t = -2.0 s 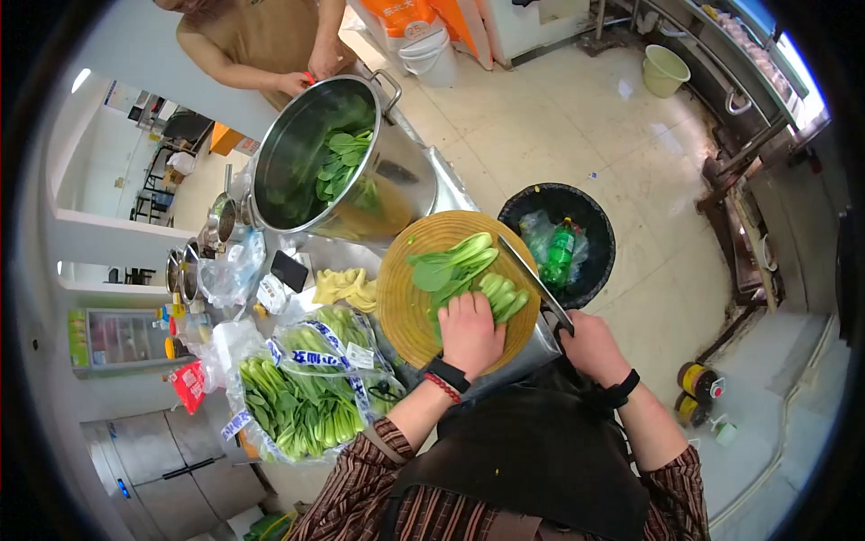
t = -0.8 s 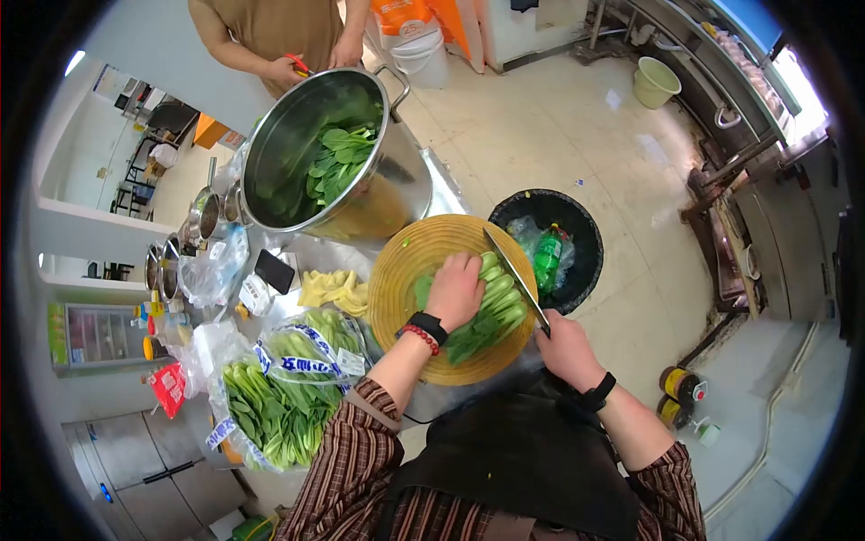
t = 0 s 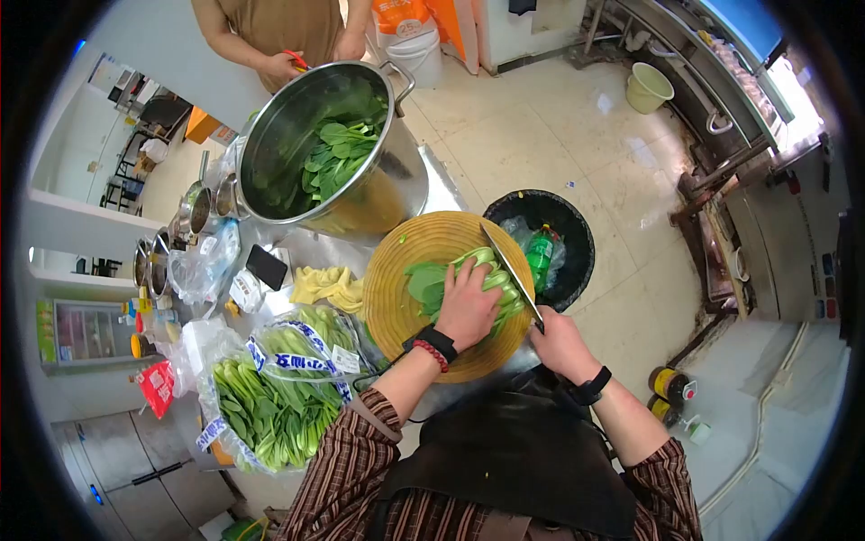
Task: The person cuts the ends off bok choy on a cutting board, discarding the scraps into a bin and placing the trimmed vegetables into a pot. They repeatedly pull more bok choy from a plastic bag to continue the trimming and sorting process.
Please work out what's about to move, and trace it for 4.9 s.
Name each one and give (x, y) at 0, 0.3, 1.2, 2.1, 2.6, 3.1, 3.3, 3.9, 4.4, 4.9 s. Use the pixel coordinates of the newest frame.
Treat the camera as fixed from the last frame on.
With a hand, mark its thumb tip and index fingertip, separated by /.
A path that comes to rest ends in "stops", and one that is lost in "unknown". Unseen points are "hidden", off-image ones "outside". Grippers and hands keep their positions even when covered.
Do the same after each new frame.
cleaver: (511, 275) (510, 274) (503, 265) (508, 296) (501, 282) (513, 234) (515, 249) stops
bunch of bok choy: (470, 292) (473, 298) (465, 291) (462, 293) (458, 295) (452, 295) (461, 301) (444, 310) (393, 315) (227, 217)
bok choy stem ends: hidden hidden hidden (499, 275) (500, 273) (527, 228) (554, 234) hidden hidden hidden
left hand: (496, 311)/(495, 290) (492, 309)/(475, 259) (499, 310)/(482, 269) (501, 309)/(487, 266) (500, 309)/(487, 267) (499, 313)/(480, 264) (484, 298)/(430, 248) (477, 306)/(460, 280) (319, 360)/(353, 287) (150, 226)/(172, 189)
right hand: (531, 328)/(533, 315) (531, 326)/(534, 316) (525, 319)/(530, 310) (535, 344)/(543, 344) (526, 331)/(532, 337) (537, 288)/(539, 290) (542, 297)/(542, 295) stops

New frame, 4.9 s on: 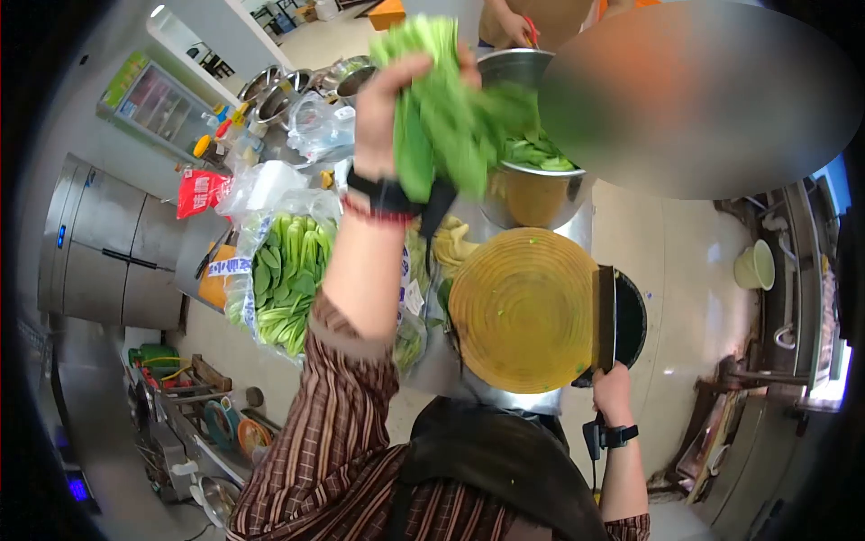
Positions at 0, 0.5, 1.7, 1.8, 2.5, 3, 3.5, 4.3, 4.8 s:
bunch of bok choy: (443, 108) (523, 132) stops
bunch of bok choy: hidden hidden (342, 331) (342, 331) (340, 316) (336, 308) (355, 273) (535, 302) (504, 301)
left hand: (419, 52)/(464, 47) (253, 163)/(282, 154) (317, 325)/(314, 323) (325, 335)/(318, 331) (358, 347)/(319, 331) (336, 339)/(315, 319) (345, 315)/(330, 286) (527, 322)/(559, 310) (544, 333)/(545, 302)

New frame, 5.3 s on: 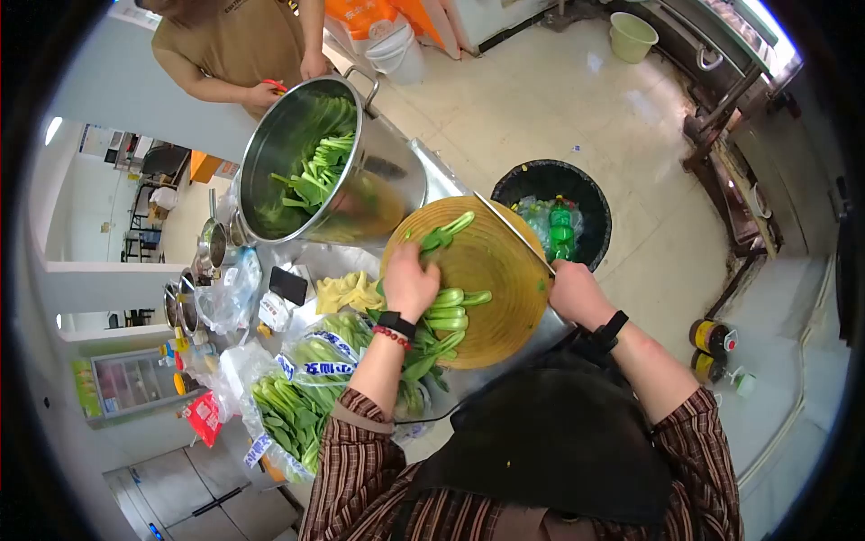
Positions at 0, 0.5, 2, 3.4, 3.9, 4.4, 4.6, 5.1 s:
bunch of bok choy: (435, 311) (424, 314) (454, 260) (462, 284) (471, 281) (350, 323) (375, 307) (470, 257)
left hand: (433, 261)/(422, 247) (401, 290)/(404, 281) (500, 269)/(492, 230) (436, 347)/(431, 316) (444, 338)/(445, 307) (329, 306)/(370, 275) (350, 280)/(402, 258) (466, 237)/(466, 214)

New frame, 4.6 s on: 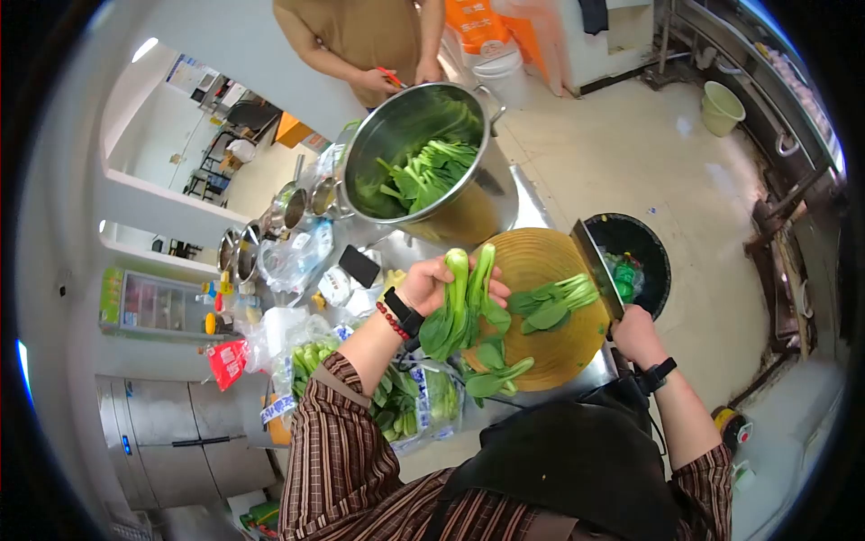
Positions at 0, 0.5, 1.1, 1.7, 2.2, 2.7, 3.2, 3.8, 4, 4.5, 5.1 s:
cleaver: (597, 270) (597, 270) (597, 271) (587, 276) (584, 275) (588, 296) (586, 295) (571, 258) (601, 249) (591, 265) (593, 268)
bunch of bok choy: (462, 306) (544, 289) (551, 286) (549, 290) (545, 286) (540, 288) (540, 288) (539, 290) (545, 285) (543, 282) (518, 293)
bok choy stem ends: hidden hidden hidden hidden hidden (580, 277) (579, 276) (590, 275) (612, 252) hidden hidden
left hand: (448, 275)/(497, 269) (549, 267)/(553, 247) (562, 273)/(561, 256) (569, 296)/(565, 267) (571, 304)/(569, 276) (570, 304)/(573, 275) (571, 303)/(572, 274) (569, 303)/(568, 275) (570, 306)/(560, 262) (560, 306)/(556, 254) (528, 279)/(534, 260)
right hand: (616, 325)/(619, 319) (617, 324)/(617, 322) (617, 325)/(615, 323) (608, 326)/(610, 326) (596, 320)/(603, 322) (602, 344)/(611, 345) (599, 343)/(607, 345) (591, 305)/(594, 313) (610, 300)/(613, 309) (608, 313)/(611, 320) (607, 311)/(612, 318)

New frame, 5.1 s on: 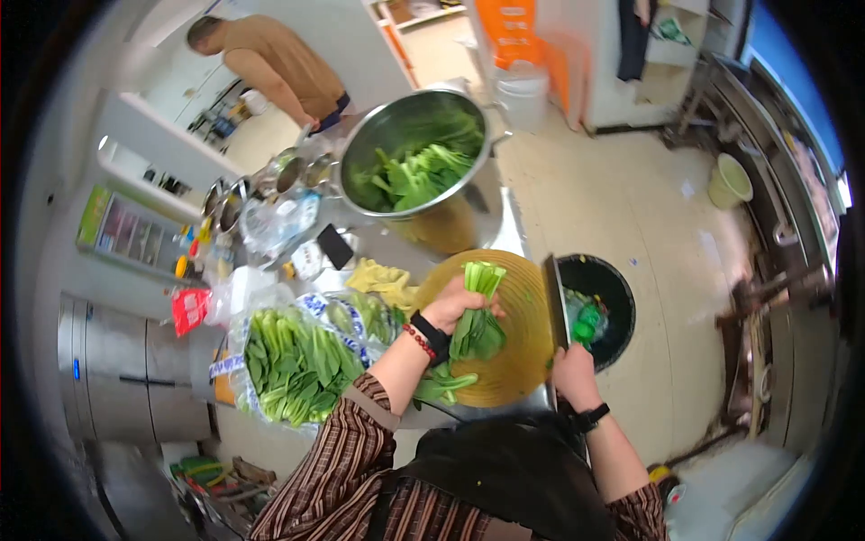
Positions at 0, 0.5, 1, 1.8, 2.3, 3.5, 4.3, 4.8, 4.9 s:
bunch of bok choy: (477, 311) (371, 212) (424, 176) stops
small bok choy: (443, 384) (443, 384) (443, 384) (456, 357) (449, 360) (505, 335) (513, 338) stops
left hand: (489, 300)/(500, 283) (359, 206)/(357, 171) (423, 184)/(408, 133) (468, 368)/(470, 361) (445, 377)/(461, 367) (520, 345)/(515, 324) (337, 315)/(313, 305) (348, 325)/(318, 303) (345, 329)/(312, 309)

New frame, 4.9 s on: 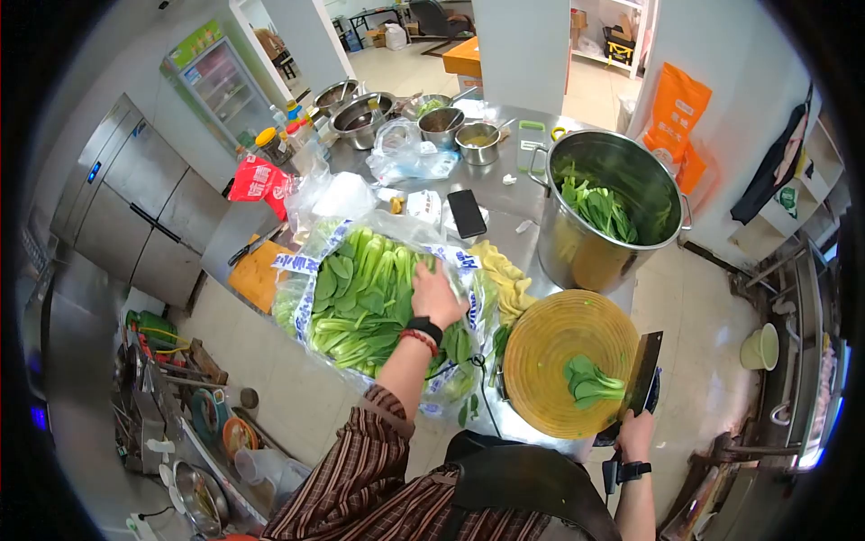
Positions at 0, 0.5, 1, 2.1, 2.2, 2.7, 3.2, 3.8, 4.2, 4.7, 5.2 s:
cleaver: (643, 373) (645, 373) (645, 374) (643, 372) (644, 372) (643, 372) (641, 372) (627, 346) (666, 363) (647, 385) (626, 403)
bunch of bok choy: (432, 287) (432, 294) (390, 305) (586, 356) (583, 349) (585, 341) (569, 324) (541, 363) (524, 364) (547, 330) (581, 323)
small leaf scrap: hidden hidden hidden hidden hidden hidden (628, 336) (607, 322) (650, 336) hidden hidden
left hand: (462, 300)/(438, 261) (458, 293)/(440, 274) (395, 290)/(383, 280) (590, 355)/(608, 320) (580, 339)/(597, 306) (606, 364)/(607, 346) (562, 299)/(576, 293) (518, 335)/(557, 322) (514, 333)/(537, 329) (570, 339)/(575, 323) (600, 315)/(603, 305)
right hand: (629, 410)/(629, 415) (629, 409)/(630, 413) (630, 410)/(631, 414) (629, 413)/(625, 420) (631, 412)/(628, 418) (630, 413)/(629, 417) (627, 414)/(624, 418) (646, 382)/(648, 390) (673, 400)/(675, 408) (647, 427)/(650, 432) (625, 448)/(622, 453)

